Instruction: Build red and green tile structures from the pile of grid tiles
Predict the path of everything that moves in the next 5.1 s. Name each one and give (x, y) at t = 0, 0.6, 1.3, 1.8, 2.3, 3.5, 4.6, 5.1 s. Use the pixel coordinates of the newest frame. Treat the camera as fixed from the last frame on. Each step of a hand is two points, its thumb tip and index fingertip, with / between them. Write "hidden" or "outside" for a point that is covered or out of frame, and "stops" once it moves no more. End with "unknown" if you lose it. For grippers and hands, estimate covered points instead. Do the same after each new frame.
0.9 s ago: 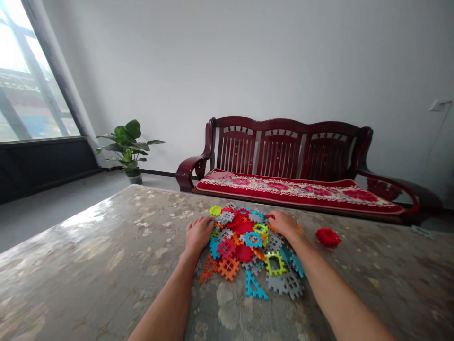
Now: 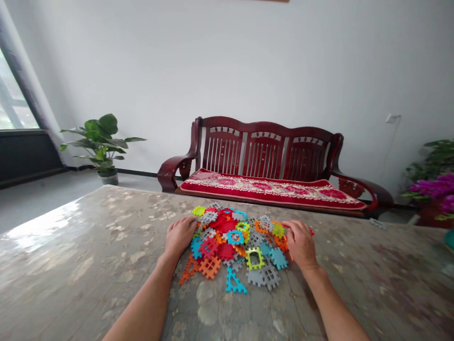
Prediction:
red square tile: (281, 223) (302, 229) stops
red square tile: (226, 251) (226, 251) (226, 251) (226, 251) (226, 251) (228, 258) (272, 230) (271, 229)
right hand: (291, 229)/(282, 224) (310, 232)/(305, 230) (298, 233)/(313, 225) (300, 233)/(314, 225) (270, 234)/(266, 230) (226, 268)/(227, 257) (272, 233)/(271, 218) (270, 234)/(272, 221)

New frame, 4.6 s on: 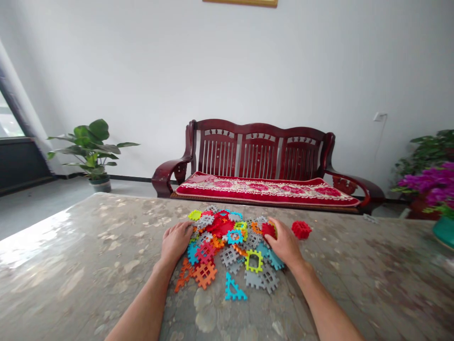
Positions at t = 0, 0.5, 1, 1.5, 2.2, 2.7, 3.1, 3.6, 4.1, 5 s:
red square tile: (269, 230) (268, 230) (303, 220) stops
red square tile: hidden hidden hidden hidden hidden (222, 227) (222, 227) (222, 227) (221, 228) (275, 224)
right hand: (269, 234)/(268, 219) (268, 235)/(269, 221) (301, 224)/(305, 215) (307, 229)/(307, 219) (296, 233)/(315, 221) (299, 230)/(312, 223) (299, 228)/(315, 220) (267, 230)/(266, 222) (222, 237)/(220, 223) (278, 221)/(276, 214)

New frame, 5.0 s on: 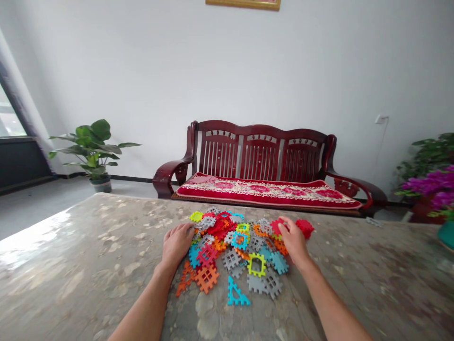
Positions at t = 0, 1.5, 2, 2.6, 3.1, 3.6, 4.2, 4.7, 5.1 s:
red square tile: (277, 226) (303, 224) stops
red window grid tile: (207, 256) (207, 256) (207, 256) (207, 256) (207, 256) (207, 256) (205, 257) (209, 256) (267, 227)
right hand: (280, 223)/(278, 216) (300, 225)/(312, 219) (305, 225)/(314, 221) (298, 227)/(314, 221) (300, 226)/(315, 221) (274, 227)/(272, 220) (212, 265)/(197, 253) (212, 265)/(202, 253) (269, 233)/(264, 215)

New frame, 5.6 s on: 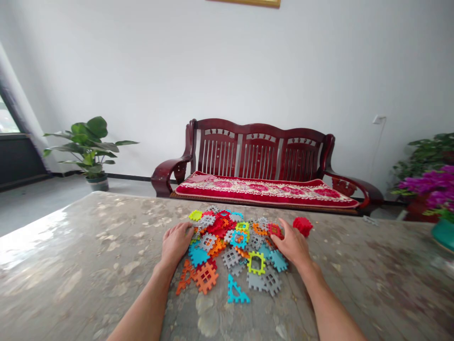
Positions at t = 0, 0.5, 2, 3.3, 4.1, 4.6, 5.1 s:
red window grid tile: (275, 230) (273, 230) (302, 224) stops
red window grid tile: hidden hidden hidden hidden (214, 222) (233, 219) (286, 242)
red window grid tile: hidden hidden hidden hidden (210, 227) (229, 223) (279, 243)
right hand: (274, 233)/(279, 219) (272, 233)/(276, 221) (303, 224)/(312, 211) (279, 223)/(276, 216) (215, 229)/(216, 219) (238, 219)/(234, 212) (294, 241)/(287, 229)

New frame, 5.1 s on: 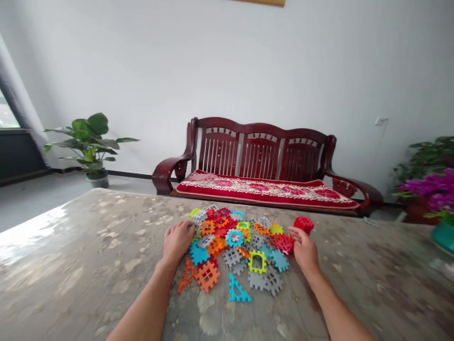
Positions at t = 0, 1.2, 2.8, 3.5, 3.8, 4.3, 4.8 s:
red window grid tile: (287, 242) (294, 239) (304, 223) stops
red window grid tile: (279, 243) (284, 245) (284, 245) (284, 245) (283, 245) (285, 241) (293, 237)
right hand: (295, 242)/(288, 229) (297, 243)/(296, 230) (307, 227)/(306, 214) (296, 238)/(289, 228) (289, 253)/(281, 236) (288, 247)/(283, 234) (295, 245)/(295, 228)

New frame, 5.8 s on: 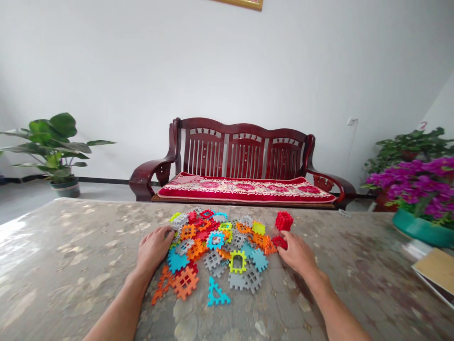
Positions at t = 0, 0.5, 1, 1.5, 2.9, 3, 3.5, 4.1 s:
red window grid tile: (279, 242) (279, 242) (284, 223) (284, 218) stops
right hand: (282, 246)/(280, 235) (282, 245)/(282, 227) (287, 226)/(299, 210) (286, 214)/(297, 200) (278, 227)/(297, 215) (281, 228)/(298, 217) (288, 231)/(300, 220) (292, 236)/(294, 229)

